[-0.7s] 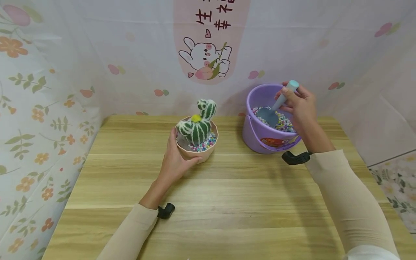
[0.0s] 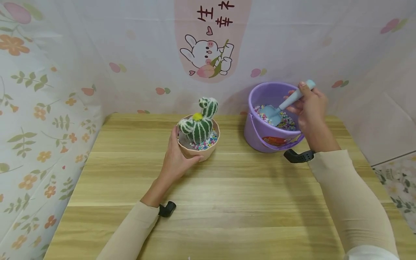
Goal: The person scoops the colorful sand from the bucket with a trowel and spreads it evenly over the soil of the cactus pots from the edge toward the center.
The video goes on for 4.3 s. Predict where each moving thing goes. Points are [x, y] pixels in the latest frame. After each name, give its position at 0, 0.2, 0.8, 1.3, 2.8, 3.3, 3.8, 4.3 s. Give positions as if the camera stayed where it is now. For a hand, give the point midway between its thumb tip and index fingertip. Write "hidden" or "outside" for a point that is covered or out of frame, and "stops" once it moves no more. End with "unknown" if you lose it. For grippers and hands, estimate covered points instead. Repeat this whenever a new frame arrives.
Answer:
light blue trowel: [280, 109] [281, 109] [283, 104] [284, 102] [286, 101] [277, 106] [273, 110] [265, 117]
right hand: [303, 83] [305, 83] [313, 84] [318, 83] [324, 85] [314, 90] [310, 93] [300, 100]

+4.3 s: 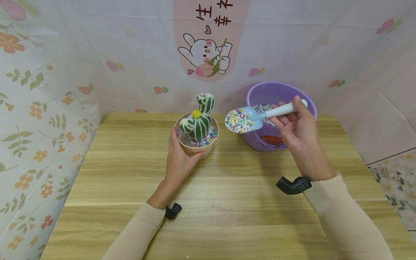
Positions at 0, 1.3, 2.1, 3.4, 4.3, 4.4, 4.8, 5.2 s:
light blue trowel: [263, 116] [238, 132] [235, 132] [232, 132] [231, 131] [231, 131] [233, 130] [233, 128]
right hand: [298, 99] [270, 112] [264, 114] [259, 114] [257, 111] [258, 110] [258, 108] [258, 106]

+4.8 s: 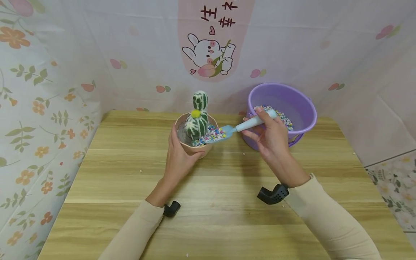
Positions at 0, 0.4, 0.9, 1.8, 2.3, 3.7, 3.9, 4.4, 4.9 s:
light blue trowel: [235, 129] [236, 127] [237, 126] [236, 127] [234, 128] [232, 128] [232, 128] [237, 125] [244, 120]
right hand: [261, 108] [261, 106] [261, 105] [259, 106] [256, 108] [254, 105] [256, 105] [261, 103] [271, 97]

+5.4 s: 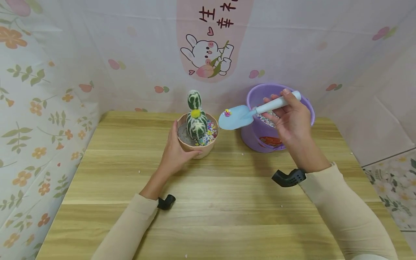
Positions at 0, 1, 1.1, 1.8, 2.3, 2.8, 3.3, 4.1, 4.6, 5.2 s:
light blue trowel: [255, 112] [292, 98] [294, 97] [299, 99] [296, 99] [292, 99] [286, 100] [277, 100] [275, 104] [276, 110]
right hand: [286, 91] [332, 81] [335, 81] [338, 85] [332, 83] [324, 81] [313, 81] [296, 80] [287, 84] [291, 86]

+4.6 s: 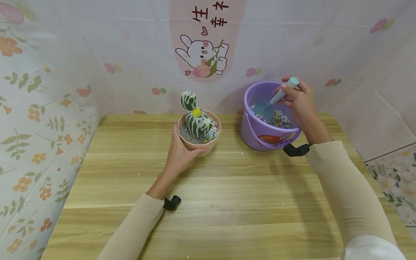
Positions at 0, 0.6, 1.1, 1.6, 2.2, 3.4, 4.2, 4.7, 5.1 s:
light blue trowel: [272, 102] [274, 108] [276, 108] [278, 104] [282, 100] [288, 95] [277, 104] [273, 110] [268, 114]
right hand: [284, 81] [288, 83] [295, 82] [301, 81] [309, 79] [324, 77] [312, 85] [310, 93] [304, 98]

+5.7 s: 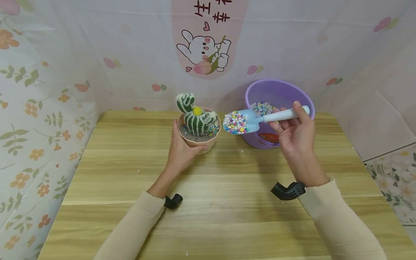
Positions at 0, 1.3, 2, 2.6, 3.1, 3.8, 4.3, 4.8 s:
light blue trowel: [263, 119] [250, 122] [247, 122] [245, 121] [245, 120] [246, 117] stops
right hand: [298, 103] [283, 108] [277, 107] [273, 106] [274, 104] [273, 100] [272, 97] [270, 97]

